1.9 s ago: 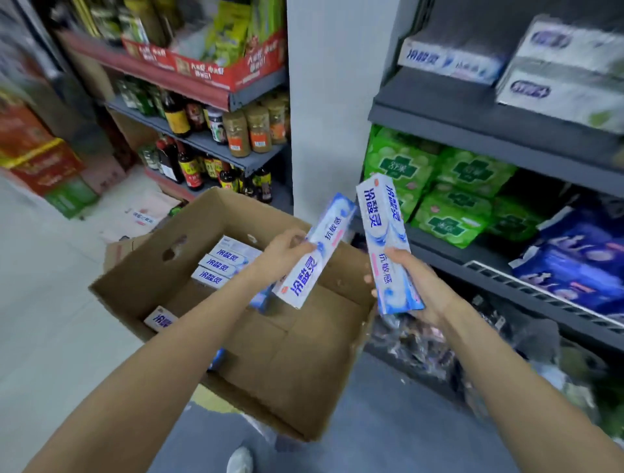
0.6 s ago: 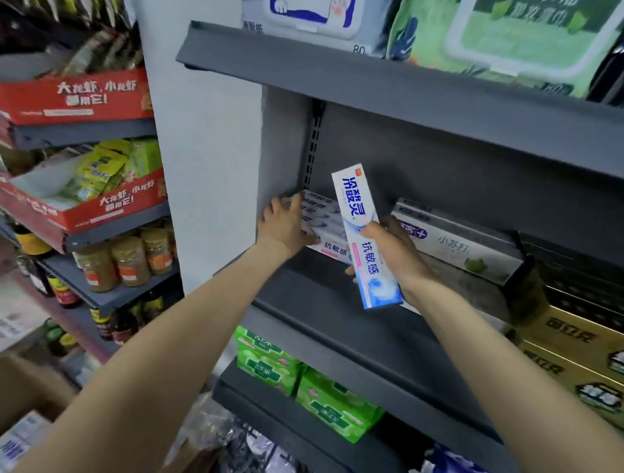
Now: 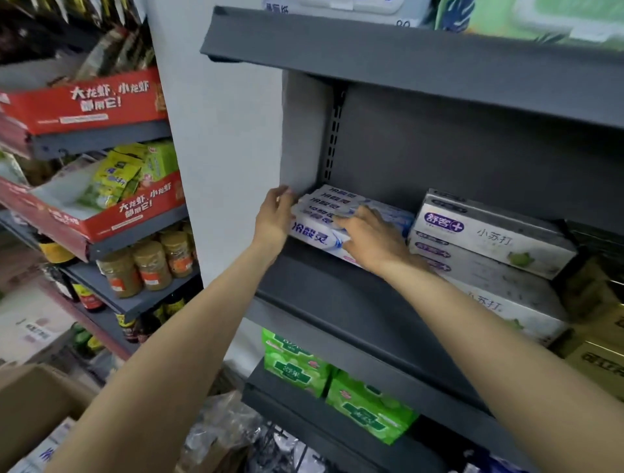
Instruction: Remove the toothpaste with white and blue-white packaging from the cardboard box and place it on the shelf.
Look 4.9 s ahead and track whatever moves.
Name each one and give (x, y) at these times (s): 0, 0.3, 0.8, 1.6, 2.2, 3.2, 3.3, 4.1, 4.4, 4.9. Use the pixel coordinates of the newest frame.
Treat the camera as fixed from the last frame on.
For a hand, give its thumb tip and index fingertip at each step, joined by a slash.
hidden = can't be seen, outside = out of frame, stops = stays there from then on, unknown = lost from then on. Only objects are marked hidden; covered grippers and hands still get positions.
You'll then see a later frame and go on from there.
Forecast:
blue-white toothpaste box: (333, 238) (333, 243) (337, 258) stops
blue-white toothpaste box: outside outside outside outside outside outside outside (300, 380) (329, 298) (340, 272)
blue-white toothpaste box: outside outside outside outside outside outside outside (414, 414) (463, 325) (382, 243)
left hand: (290, 194)/(296, 191) (306, 221)/(307, 200) (268, 372)/(271, 348) outside outside outside outside (291, 374)/(287, 349) (301, 283)/(303, 257) (327, 257)/(332, 232)
right hand: (353, 237)/(335, 209) (355, 245)/(344, 220) (302, 401)/(290, 366) outside outside outside outside (392, 472)/(399, 464) (465, 337)/(470, 359) (406, 270)/(398, 261)

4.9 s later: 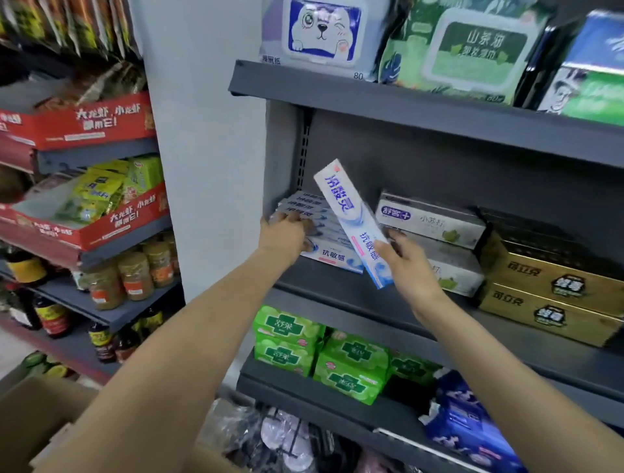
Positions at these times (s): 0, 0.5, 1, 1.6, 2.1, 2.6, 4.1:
blue-white toothpaste box: (322, 254) (326, 247) (307, 256) stops
blue-white toothpaste box: (355, 223) (331, 188) (333, 193) (336, 200) stops
left hand: (310, 245)/(311, 225) (313, 238)/(308, 218) (313, 237)/(308, 216) (275, 336)/(272, 325) outside outside/(70, 465) outside
right hand: (373, 241)/(367, 236) (347, 189)/(336, 172) (347, 213)/(337, 187) (317, 341)/(301, 332) outside outside outside

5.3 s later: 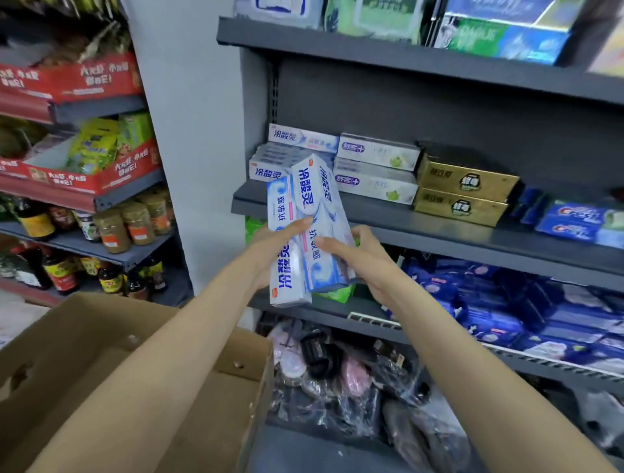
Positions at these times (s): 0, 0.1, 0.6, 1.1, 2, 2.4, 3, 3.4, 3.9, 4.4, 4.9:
blue-white toothpaste box: (318, 224) (318, 213) (291, 155) (293, 135) (283, 134) (290, 137) (307, 133) (300, 145) (300, 138) (299, 132) (299, 132)
blue-white toothpaste box: (336, 215) (337, 203) (325, 151) (329, 127) (300, 132) (301, 135) hidden hidden hidden (302, 130) (302, 130)
blue-white toothpaste box: (286, 242) (289, 228) (274, 166) (278, 144) (267, 143) (274, 146) (268, 129) (271, 126) (300, 138) (299, 145) (299, 148)
left hand: (315, 224)/(310, 222) (317, 216)/(314, 213) (291, 150)/(284, 154) (292, 128)/(281, 135) (282, 126)/(270, 134) (289, 130)/(276, 137) (282, 114)/(264, 114) (288, 133)/(280, 105) (311, 150)/(322, 124) (291, 152)/(269, 133) (290, 153)/(280, 132)
right hand: (315, 238)/(337, 236) (318, 221)/(336, 223) (328, 150)/(330, 160) (328, 113)/(317, 125) (307, 132)/(298, 120) (300, 128)/(297, 120) (302, 131)/(297, 116) (307, 142)/(300, 128) (325, 157)/(325, 130) (320, 150)/(326, 138) (321, 152)/(326, 140)

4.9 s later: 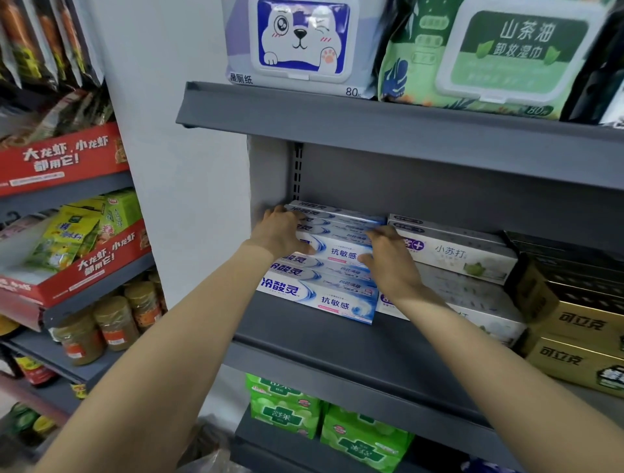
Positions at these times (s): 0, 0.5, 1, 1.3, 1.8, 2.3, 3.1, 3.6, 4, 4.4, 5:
left hand: (315, 251)/(302, 217) (312, 251)/(276, 214) (294, 262)/(281, 252) (291, 246)/(268, 222) (308, 224)/(286, 224) (316, 219)/(294, 226) (329, 308)/(340, 229) (368, 296)/(360, 228) (379, 303)/(379, 229) (373, 308)/(378, 229) (387, 288)/(380, 230)
right hand: (360, 255)/(367, 234) (348, 260)/(360, 224) (323, 294)/(328, 260) (331, 281)/(356, 234) (348, 258)/(369, 238) (348, 260)/(359, 223) (355, 303)/(386, 257) (377, 311)/(392, 257) (386, 297)/(402, 255) (391, 300)/(403, 256) (448, 257)/(435, 225)

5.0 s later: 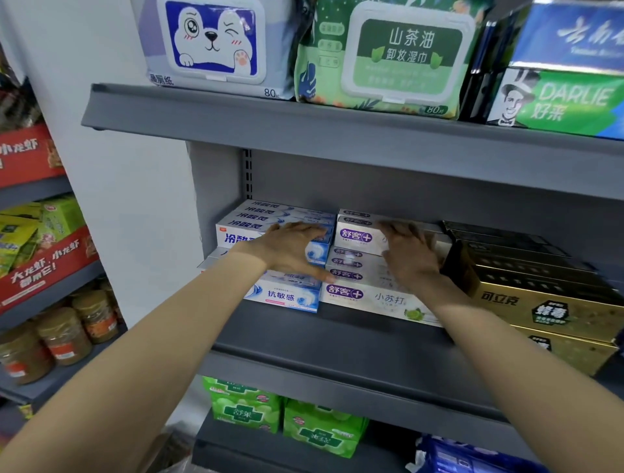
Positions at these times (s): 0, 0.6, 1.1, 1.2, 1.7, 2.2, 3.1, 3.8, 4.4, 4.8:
stack of gold toothpaste boxes: (536, 297) (536, 297) (536, 297) (536, 297) (536, 297) (531, 301) (535, 303) (531, 303) (520, 300) (508, 293)
left hand: (331, 280)/(327, 226) (339, 260)/(326, 220) (353, 289)/(350, 249) (354, 284)/(351, 253) (442, 241)/(439, 240) (507, 254)/(490, 251) (561, 268)/(524, 230) (548, 314)/(504, 238) (547, 331)/(534, 254) outside
right hand: (391, 248)/(380, 218) (373, 243)/(383, 220) (371, 293)/(380, 267) (374, 293)/(381, 266) (566, 260)/(564, 249) (573, 271)/(567, 255) (608, 260)/(586, 251) (568, 334)/outside (574, 341)/(590, 266) outside

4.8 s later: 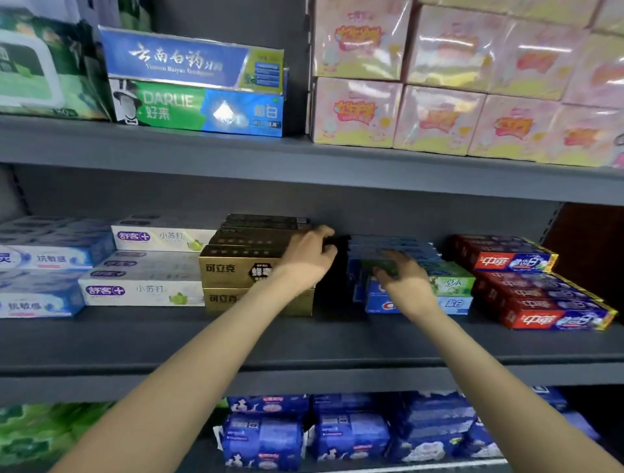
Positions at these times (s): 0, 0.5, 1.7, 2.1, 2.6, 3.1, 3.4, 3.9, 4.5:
stack of blue and green Crest toothpaste boxes: (414, 276) (420, 280) (399, 277) (376, 276) (372, 275) stops
left hand: (331, 244)/(332, 230) (428, 290)/(394, 236) (398, 303)/(384, 246) (369, 305)/(365, 248) (378, 304)/(373, 246) (382, 288)/(376, 250) (374, 296)/(371, 247) (381, 290)/(372, 247) (382, 290)/(363, 249)
right hand: (376, 268)/(378, 249) (442, 251)/(442, 245) (414, 261)/(406, 257) (397, 259)/(392, 254) (395, 237)/(383, 252) (421, 236)/(389, 252) (402, 270)/(396, 264) (401, 309)/(402, 261) (395, 304)/(394, 281)

